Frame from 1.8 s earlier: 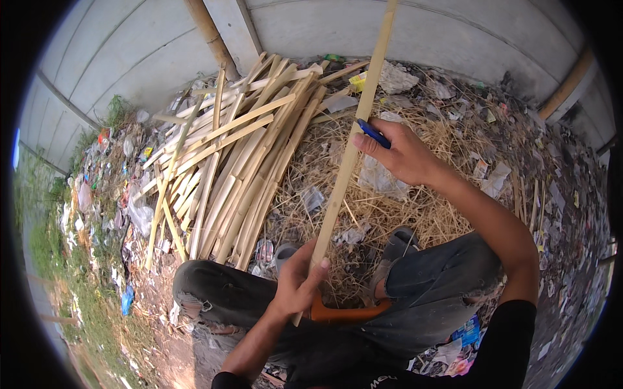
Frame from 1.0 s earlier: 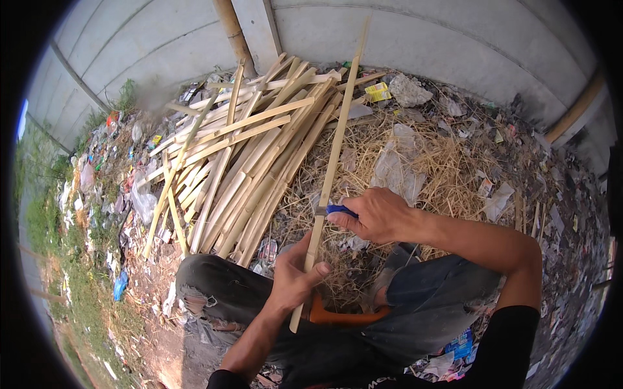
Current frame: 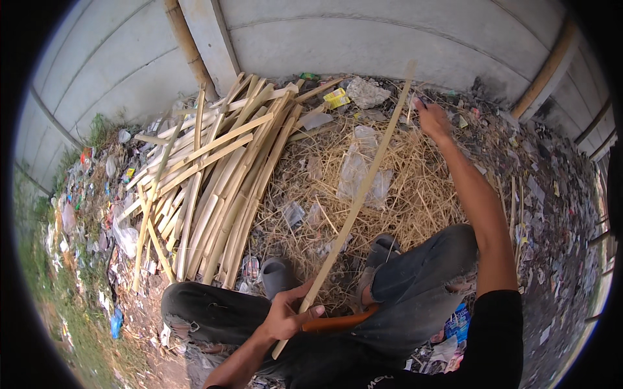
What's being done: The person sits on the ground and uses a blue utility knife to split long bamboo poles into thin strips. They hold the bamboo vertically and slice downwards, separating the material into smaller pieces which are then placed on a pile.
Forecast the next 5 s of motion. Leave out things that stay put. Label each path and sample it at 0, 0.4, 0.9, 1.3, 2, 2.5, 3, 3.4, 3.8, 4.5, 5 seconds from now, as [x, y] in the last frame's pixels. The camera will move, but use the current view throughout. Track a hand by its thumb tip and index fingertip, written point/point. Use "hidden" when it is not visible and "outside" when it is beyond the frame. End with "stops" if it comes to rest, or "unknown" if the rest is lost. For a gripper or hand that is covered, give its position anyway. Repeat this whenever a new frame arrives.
long bamboo strip: [357, 206] [379, 206] [333, 175] [334, 169] [293, 192] [323, 199] [305, 198] [338, 210] [335, 213] [337, 218] [342, 222]
blue utility knife: [423, 104] [425, 131] [374, 143] [370, 145] [297, 240] [351, 125] [326, 162] [388, 117] [388, 118] [387, 123] [395, 120]
left hand: [322, 315]/[318, 286] [319, 327]/[316, 295] [296, 295]/[306, 269] [292, 256]/[315, 254] [286, 253]/[300, 262] [296, 281]/[311, 284] [291, 279]/[301, 280] [312, 287]/[318, 285] [307, 293]/[313, 292] [312, 296]/[309, 293] [316, 298]/[308, 295]
right hand: [420, 97]/[430, 120] [437, 83]/[414, 97] [367, 105]/[349, 126] [339, 139]/[347, 154] [292, 250]/[327, 242] [344, 127]/[372, 151] [315, 166]/[348, 177] [379, 115]/[397, 132] [380, 119]/[399, 129] [373, 132]/[381, 120] [384, 127]/[387, 123]

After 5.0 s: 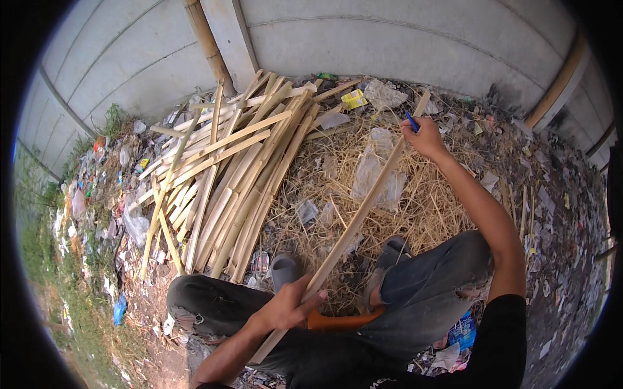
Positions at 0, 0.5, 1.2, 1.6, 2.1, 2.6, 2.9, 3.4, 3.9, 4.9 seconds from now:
long bamboo strip: [356, 221] [359, 217] [311, 194] [315, 202] [345, 207] [320, 186] [343, 191] [358, 199] [182, 170] [279, 237]
blue utility knife: [412, 123] [427, 128] [312, 231] [322, 212] [398, 120] [391, 117] [396, 110] [440, 100] [336, 197] [344, 175]
left hand: [326, 294]/[317, 291] [326, 292]/[319, 288] [304, 264]/[307, 256] [305, 272]/[305, 275] [313, 282]/[318, 271] [306, 271]/[307, 270] [312, 277]/[313, 270] [318, 282]/[320, 268] [269, 252]/[259, 227] [263, 288]/[251, 279]
right hand: [401, 129]/[404, 125] [412, 112]/[412, 123] [309, 226]/[325, 222] [316, 217]/[334, 214] [390, 118]/[398, 128] [378, 117]/[388, 114] [384, 110]/[391, 99] [424, 95]/[427, 99] [330, 240]/[324, 208] [334, 194]/[328, 160]

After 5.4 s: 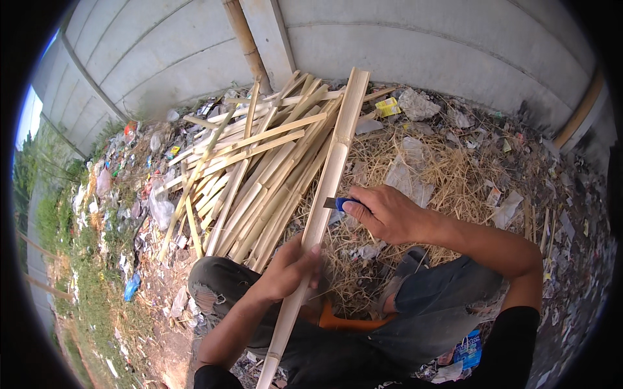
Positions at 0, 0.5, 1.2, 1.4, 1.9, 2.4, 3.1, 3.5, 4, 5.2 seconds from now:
long bamboo strip: [317, 222] [303, 214] [314, 224] [314, 225] [316, 225] [323, 233] [326, 237] [334, 248] [245, 131] [337, 212]
blue utility knife: [345, 204] [325, 236] [350, 170] [352, 169] [370, 174] [373, 180] [453, 113] [368, 207] [398, 158] [419, 162]
left hand: [318, 246]/[320, 250] [308, 241]/[311, 245] [314, 251]/[318, 250] [314, 251]/[316, 256] [316, 255]/[320, 257] [320, 260]/[325, 260] [322, 262]/[325, 264] [325, 269]/[318, 258] [247, 191]/[189, 172] [316, 274]/[324, 266]
right hand: [344, 212]/[356, 203] [321, 245]/[338, 233] [341, 178]/[359, 178] [344, 178]/[362, 175] [356, 182]/[361, 167] [367, 182]/[350, 173] [442, 85]/[435, 82] [365, 226]/[367, 205] [377, 168]/[385, 162] [421, 122]/[387, 125]

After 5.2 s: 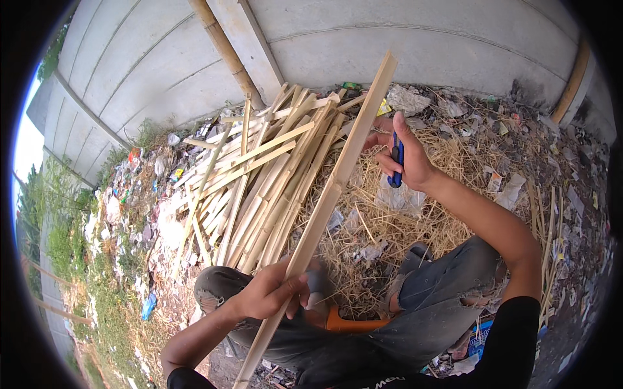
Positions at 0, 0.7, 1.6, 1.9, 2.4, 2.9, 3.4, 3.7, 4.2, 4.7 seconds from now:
long bamboo strip: [321, 216] [316, 236] [304, 239] [296, 234] [283, 230] [287, 239] [311, 246] [306, 241] [305, 241] [331, 258]
blue utility knife: [396, 159] [352, 186] [316, 231] [309, 214] [297, 201] [298, 226] [364, 125] [337, 162] [315, 222] [394, 94]
left hand: [304, 276]/[315, 269] [319, 249]/[324, 241] [309, 246]/[314, 248] [299, 238]/[305, 237] [287, 230]/[297, 232] [292, 235]/[300, 238] [315, 260]/[320, 266] [311, 251]/[318, 262] [310, 244]/[316, 259] [330, 272]/[334, 290]
right hand: [391, 118]/[362, 126] [338, 207]/[343, 196] [329, 227]/[336, 217] [322, 211]/[326, 200] [313, 199]/[318, 188] [311, 221]/[322, 215] [370, 135]/[382, 137] [349, 176]/[360, 173] [332, 215]/[335, 210] [395, 113]/[405, 114]

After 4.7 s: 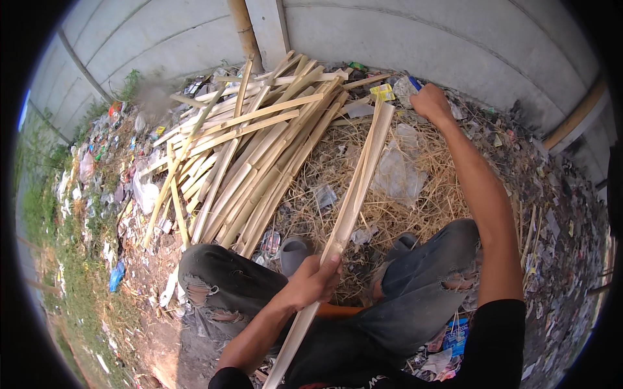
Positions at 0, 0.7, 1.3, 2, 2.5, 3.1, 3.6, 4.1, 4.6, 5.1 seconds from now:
long bamboo strip: [338, 241] [324, 225] [352, 240] [325, 216] [335, 230] [318, 218] [331, 233] [321, 219] [309, 213] [320, 217]
blue utility knife: [416, 85] [344, 183] [426, 98] [353, 168] [378, 104] [361, 153] [371, 110] [417, 114] [327, 202] [343, 179]
left hand: [337, 256]/[338, 275] [325, 233]/[328, 256] [341, 265]/[339, 284] [316, 223]/[327, 213] [334, 246]/[328, 227] [317, 229]/[314, 209] [324, 237]/[330, 223] [314, 236]/[318, 218] [309, 225]/[307, 208] [319, 233]/[317, 217]
right hand: [414, 102]/[421, 106] [362, 189]/[371, 186] [429, 112]/[434, 116] [366, 177]/[376, 176] [384, 119]/[391, 121] [369, 166]/[380, 166] [382, 129]/[389, 130] [402, 119]/[422, 136] [322, 209]/[344, 206] [336, 184]/[357, 185]

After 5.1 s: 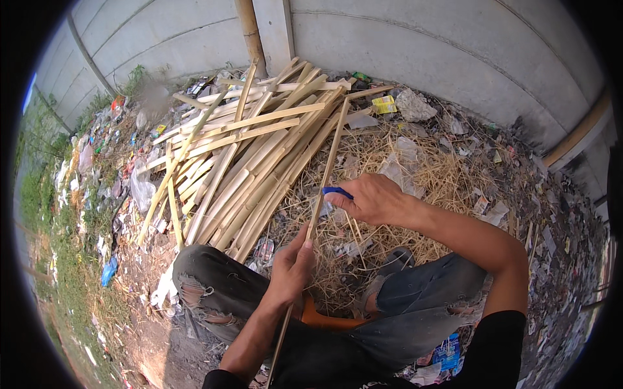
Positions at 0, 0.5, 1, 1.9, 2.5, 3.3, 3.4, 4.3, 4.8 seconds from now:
long bamboo strip: [312, 229] [323, 238] [338, 230] [348, 236] [351, 237] [339, 233] [337, 226] [330, 227] [316, 219]
blue utility knife: [337, 192] [436, 131] [393, 142] [425, 123] [424, 120] [399, 124] [387, 137] [371, 134] [319, 202]
left hand: [310, 245]/[309, 228] [320, 256]/[320, 233] [329, 265]/[329, 238] [336, 276]/[334, 251] [338, 276]/[335, 247] [331, 269]/[326, 243] [331, 266]/[325, 240] [324, 258]/[320, 231] [316, 248]/[314, 223]
right hand: [330, 197]/[351, 198] [427, 120]/[432, 140] [394, 140]/[399, 155] [426, 121]/[433, 140] [427, 119]/[437, 140] [404, 127]/[414, 151] [393, 139]/[404, 163] [377, 139]/[384, 153] [330, 203]/[348, 205]

